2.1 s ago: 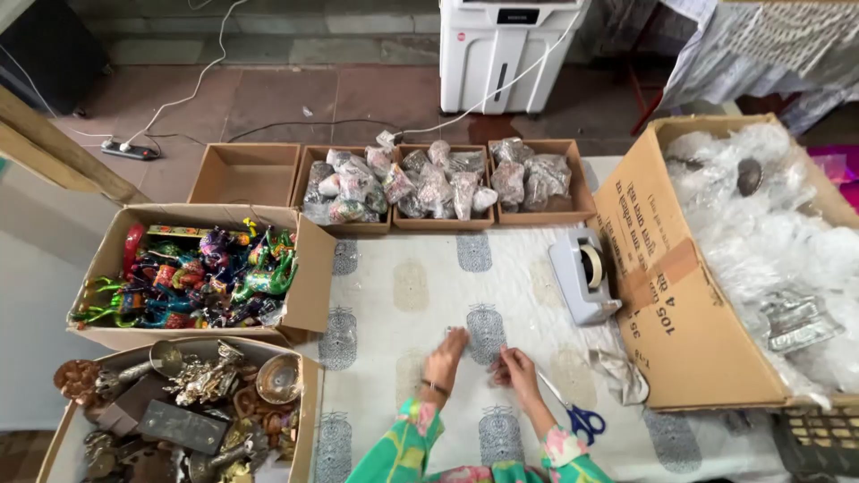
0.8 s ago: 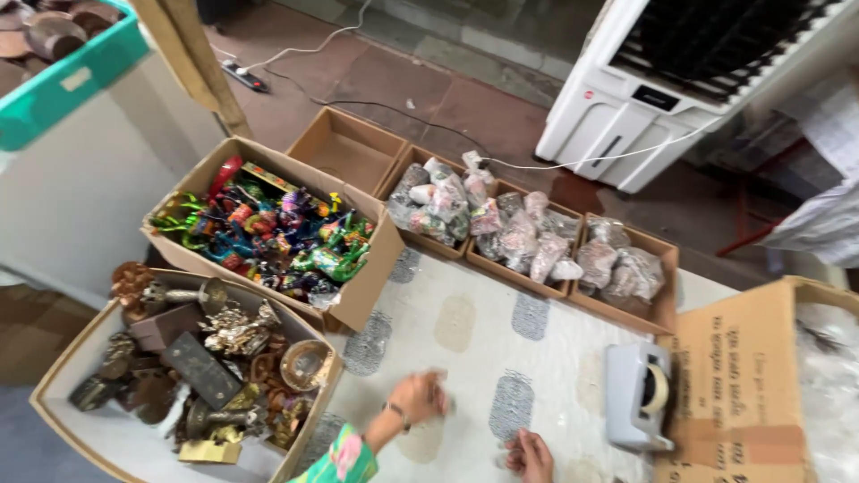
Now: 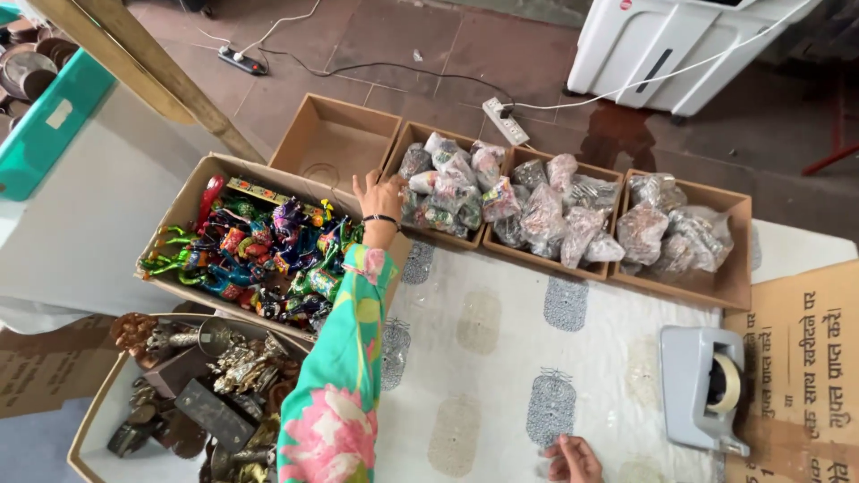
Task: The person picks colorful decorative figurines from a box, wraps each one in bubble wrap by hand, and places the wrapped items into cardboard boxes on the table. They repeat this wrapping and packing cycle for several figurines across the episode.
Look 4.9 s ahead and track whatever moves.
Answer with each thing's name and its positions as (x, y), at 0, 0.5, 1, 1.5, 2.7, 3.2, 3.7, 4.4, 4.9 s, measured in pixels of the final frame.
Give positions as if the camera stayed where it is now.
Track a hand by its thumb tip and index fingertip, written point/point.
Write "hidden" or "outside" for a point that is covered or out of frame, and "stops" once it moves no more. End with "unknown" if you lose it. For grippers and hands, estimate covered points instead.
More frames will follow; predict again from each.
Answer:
small teal painted elephant figurine: (232, 240) (232, 240) (232, 240) (232, 240) hidden (229, 229) (375, 295) (525, 425) (532, 432)
off-white wiping cloth: outside outside outside (588, 440) (583, 428) (583, 437) (576, 435) (545, 425) (550, 429)
left hand: (402, 198)/(405, 185) outside/(534, 425) outside outside (240, 240)/(243, 229) (264, 238)/(250, 224) (346, 299)/(347, 293) (520, 426)/(521, 424) (530, 439)/(529, 420)
right hand: (563, 440)/(559, 446) (568, 437)/(561, 445) outside (595, 470)/(591, 457) (564, 449)/(555, 439) (562, 453)/(553, 446) (558, 459)/(553, 449) (554, 456)/(557, 430) (550, 448)/(554, 430)

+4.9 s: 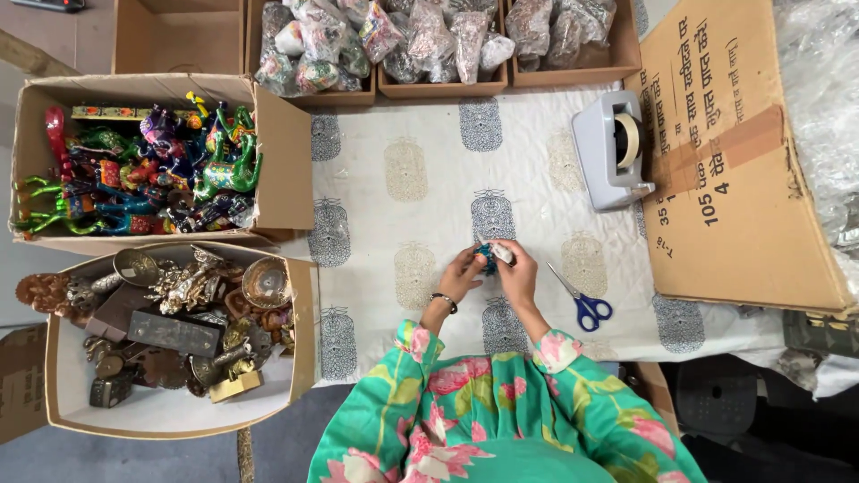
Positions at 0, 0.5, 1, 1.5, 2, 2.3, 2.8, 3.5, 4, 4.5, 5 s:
off-white wiping cloth: (502, 252) (548, 248) (490, 249) (488, 252) (491, 254) (498, 264) (508, 267) (493, 255) (505, 260) stops
right hand: (497, 257)/(495, 241) (537, 247)/(548, 239) (502, 262)/(495, 242) (494, 270)/(488, 258) (497, 275)/(488, 261) (501, 284)/(493, 272) (500, 269)/(496, 257) (486, 272)/(490, 243) (489, 265)/(500, 254) (506, 252)/(507, 245) (509, 251)/(506, 249)

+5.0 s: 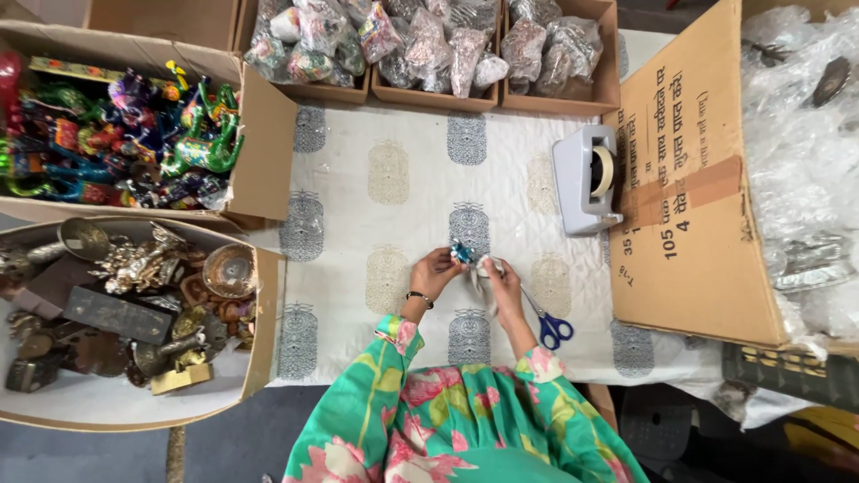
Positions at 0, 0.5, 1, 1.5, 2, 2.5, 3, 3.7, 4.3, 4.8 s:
off-white wiping cloth: (486, 275) (481, 275) (484, 276) (484, 275) (485, 274) (494, 267) (465, 250) (446, 260) (466, 248) (476, 263)
left hand: (465, 270)/(453, 253) (458, 263)/(449, 247) (462, 262)/(451, 246) (461, 262)/(450, 247) (461, 262)/(450, 248) (466, 266)/(454, 252) (452, 275)/(453, 254) (446, 252)/(447, 249) (444, 252)/(448, 251) (454, 263)/(451, 250)
right hand: (487, 261)/(483, 259) (497, 262)/(491, 256) (498, 261)/(491, 256) (499, 262)/(492, 256) (499, 261)/(492, 256) (506, 250)/(502, 246) (452, 261)/(468, 229) (456, 267)/(460, 244) (459, 259)/(464, 235) (468, 249)/(475, 245)

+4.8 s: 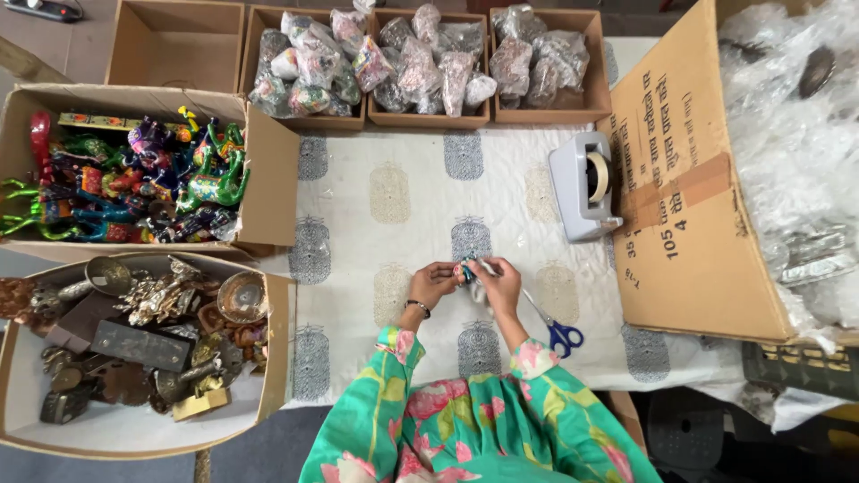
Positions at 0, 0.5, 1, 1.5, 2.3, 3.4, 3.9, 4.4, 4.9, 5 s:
small teal painted elephant figurine: (466, 271) (465, 275) (474, 267) (457, 278) (476, 300) (467, 277) (470, 290) (456, 270) (461, 293) (460, 292)
off-white wiping cloth: (482, 278) (471, 272) (489, 278) (466, 273) (491, 284) (502, 271) (487, 275) (478, 284) stops
left hand: (461, 279)/(458, 267) (445, 261)/(455, 267) (456, 273)/(456, 265) (440, 265)/(453, 271) (471, 300)/(462, 275) (473, 294)/(462, 264) (480, 301)/(459, 260) (468, 279)/(449, 254) (455, 271)/(452, 260) (455, 274)/(457, 267)
right hand: (473, 265)/(480, 260) (462, 279)/(467, 257) (490, 260)/(491, 256) (470, 282)/(464, 251) (490, 289)/(496, 276) (491, 277)/(499, 259) (481, 275)/(475, 263) (495, 264)/(486, 256) (467, 286)/(463, 281) (464, 288)/(463, 281)

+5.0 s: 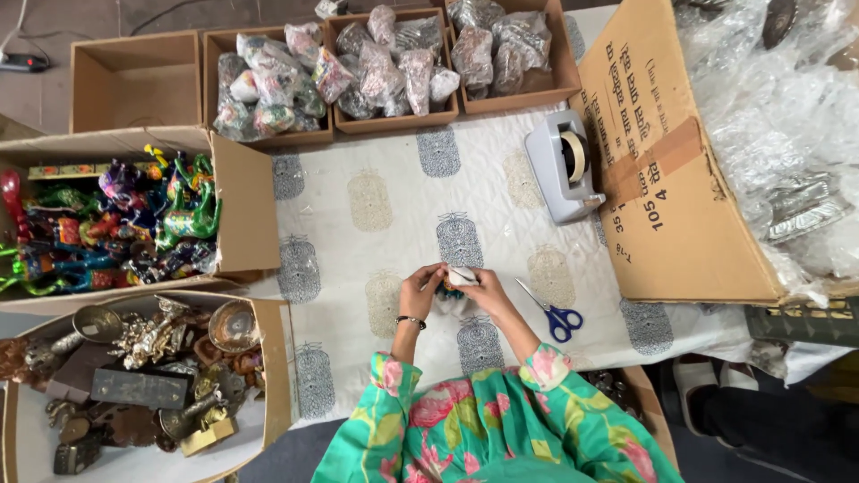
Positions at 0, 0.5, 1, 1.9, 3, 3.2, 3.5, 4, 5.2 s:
small teal painted elephant figurine: (448, 288) (436, 279) (443, 278) (447, 276) (447, 265) (450, 268) (445, 272) (438, 251) (438, 251)
off-white wiping cloth: (460, 282) (448, 289) (459, 280) (458, 276) (462, 269) (471, 268) (485, 271) (590, 238) (595, 246)
left hand: (441, 271)/(442, 263) (435, 274)/(427, 266) (442, 282)/(434, 264) (441, 275)/(442, 267) (444, 272)/(440, 257) (455, 281)/(445, 258) (449, 282)/(432, 261) (438, 265)/(415, 236) (425, 296)/(398, 261)
right hand: (452, 284)/(450, 277) (454, 290)/(444, 259) (448, 274)/(444, 265) (459, 280)/(447, 258) (447, 277)/(444, 256) (455, 271)/(458, 258) (474, 266)/(482, 261) (590, 250)/(600, 242) (842, 110)/(857, 89)

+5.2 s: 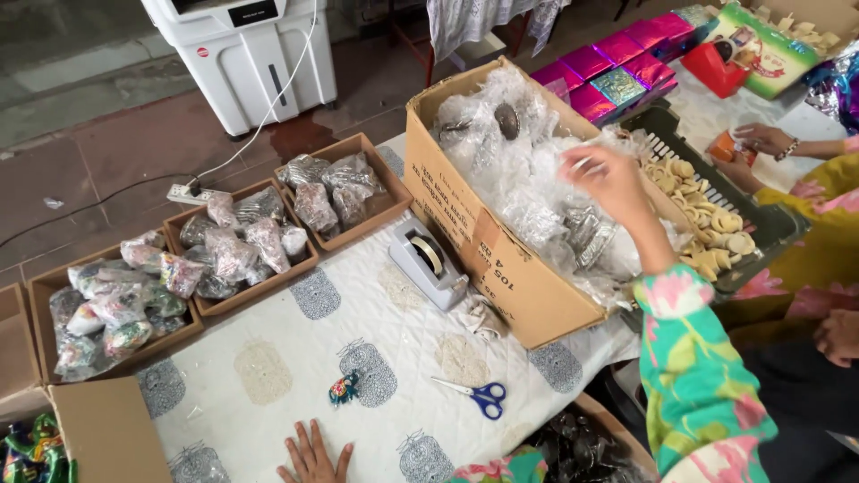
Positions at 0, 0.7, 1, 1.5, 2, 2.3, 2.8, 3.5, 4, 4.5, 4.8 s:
clear bubble wrap sheet: (570, 174) (592, 186) (482, 293) (432, 379) (391, 403) (385, 409) (392, 417) (375, 439) (370, 455) (374, 439) (373, 442)
left hand: (353, 441)/(311, 418) (353, 443)/(315, 421) (396, 370)/(397, 337) (392, 355)/(402, 340) (359, 431)/(335, 444) (352, 430)/(318, 423) (344, 433)/(347, 429) (354, 426)/(350, 426) (331, 443)/(330, 443) (346, 423)/(327, 409) (360, 411)/(359, 407)
right hand: (565, 175)/(566, 159) (621, 176)/(618, 156) (443, 343)/(425, 314) (422, 364)/(413, 334) (392, 360)/(392, 361) (394, 367)/(390, 365) (407, 367)/(410, 379) (370, 451)/(360, 396) (384, 395)/(376, 395) (365, 400)/(355, 380) (362, 415)/(352, 382)

